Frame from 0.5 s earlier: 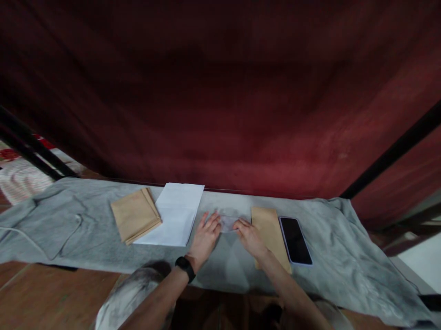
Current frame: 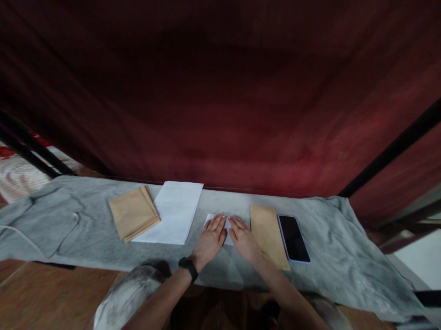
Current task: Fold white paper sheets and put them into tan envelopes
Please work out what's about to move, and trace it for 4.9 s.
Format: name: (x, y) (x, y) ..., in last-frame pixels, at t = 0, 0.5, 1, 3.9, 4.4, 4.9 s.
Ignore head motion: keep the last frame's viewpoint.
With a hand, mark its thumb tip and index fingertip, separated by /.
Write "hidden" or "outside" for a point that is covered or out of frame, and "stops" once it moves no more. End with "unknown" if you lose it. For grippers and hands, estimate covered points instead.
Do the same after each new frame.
left hand: (221, 234)/(225, 221) (220, 235)/(218, 220) (221, 235)/(214, 221) (213, 223)/(212, 213) (214, 229)/(217, 220) (220, 239)/(220, 224)
right hand: (233, 232)/(228, 222) (225, 237)/(230, 222) (228, 240)/(235, 225) (239, 230)/(237, 221) (240, 233)/(238, 225) (223, 237)/(225, 223)

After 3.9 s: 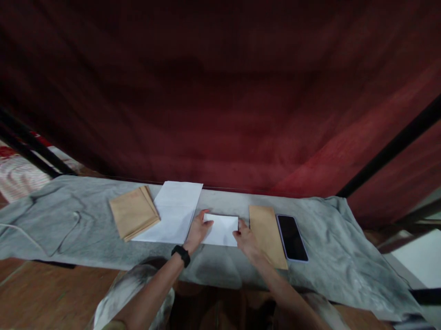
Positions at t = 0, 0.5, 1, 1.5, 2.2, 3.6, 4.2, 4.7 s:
left hand: (212, 222)/(211, 212) (213, 228)/(216, 219) (219, 238)/(219, 224) (219, 242)/(215, 227) (214, 248)/(210, 231) (221, 237)/(218, 222) (215, 236)/(213, 221) (214, 234)/(209, 221)
right hand: (238, 230)/(236, 220) (239, 233)/(237, 224) (222, 236)/(224, 223) (223, 239)/(230, 223) (225, 239)/(232, 224) (227, 237)/(233, 224) (223, 234)/(230, 221) (226, 235)/(234, 223)

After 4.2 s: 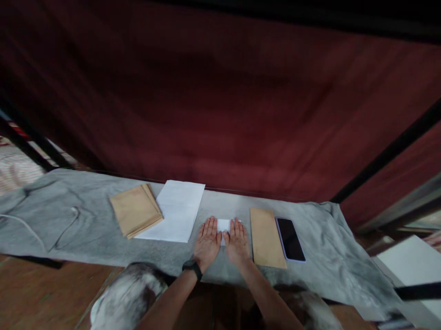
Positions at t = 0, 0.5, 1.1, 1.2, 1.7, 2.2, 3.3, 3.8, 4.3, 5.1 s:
left hand: (218, 236)/(216, 222) (217, 234)/(212, 222) (214, 235)/(210, 222) (210, 233)/(208, 223) (215, 234)/(214, 220) (213, 228)/(212, 220) (211, 234)/(209, 237) (208, 233)/(209, 231) (223, 234)/(217, 220) (225, 237)/(215, 221)
right hand: (226, 235)/(232, 223) (229, 236)/(236, 224) (226, 239)/(235, 226) (225, 239)/(235, 225) (227, 239)/(236, 226) (228, 239)/(235, 226) (238, 227)/(241, 215) (222, 239)/(225, 226) (225, 238)/(230, 225) (230, 249)/(239, 234)

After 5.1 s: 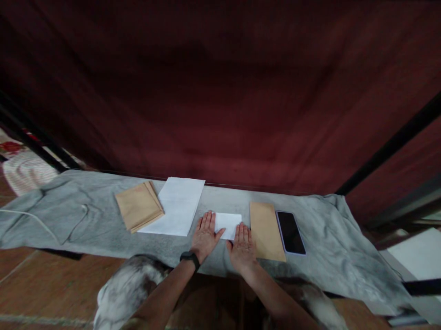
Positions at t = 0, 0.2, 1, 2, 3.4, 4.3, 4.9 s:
left hand: (223, 230)/(214, 215) (222, 230)/(214, 215) (227, 229)/(230, 215) (215, 219)/(217, 213) (219, 233)/(224, 223) (219, 231)/(214, 217) (218, 229)/(216, 217)
right hand: (229, 241)/(238, 227) (230, 247)/(239, 231) (230, 230)/(232, 222) (235, 226)/(232, 213) (230, 232)/(228, 221) (228, 234)/(234, 221) (223, 233)/(229, 220)

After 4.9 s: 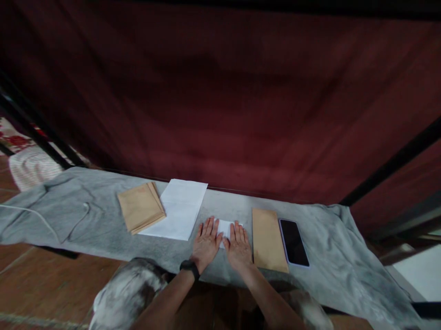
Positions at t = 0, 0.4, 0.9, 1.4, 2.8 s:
left hand: (220, 235)/(218, 221) (220, 235)/(216, 222) (219, 245)/(216, 229) (218, 243)/(213, 227) (220, 248)/(222, 233)

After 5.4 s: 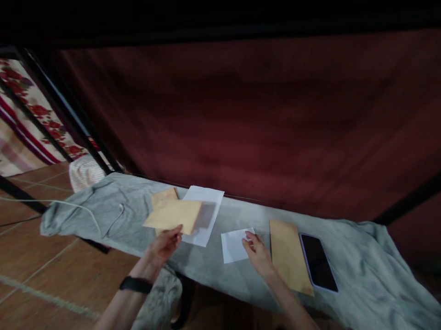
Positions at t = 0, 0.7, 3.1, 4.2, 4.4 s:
folded white paper sheet: (237, 245) hidden (239, 244) (247, 235) (248, 235)
tan envelope: (174, 216) (225, 237) (197, 240) (200, 236) (204, 234)
left hand: (182, 229)/(175, 231) (235, 254)/(231, 254) (206, 257)/(215, 223) (209, 253)/(216, 219) (213, 252)/(220, 218)
right hand: (246, 240)/(244, 234) (245, 238)/(242, 237) (254, 241)/(257, 237) (260, 236)/(263, 242) (260, 236)/(264, 243)

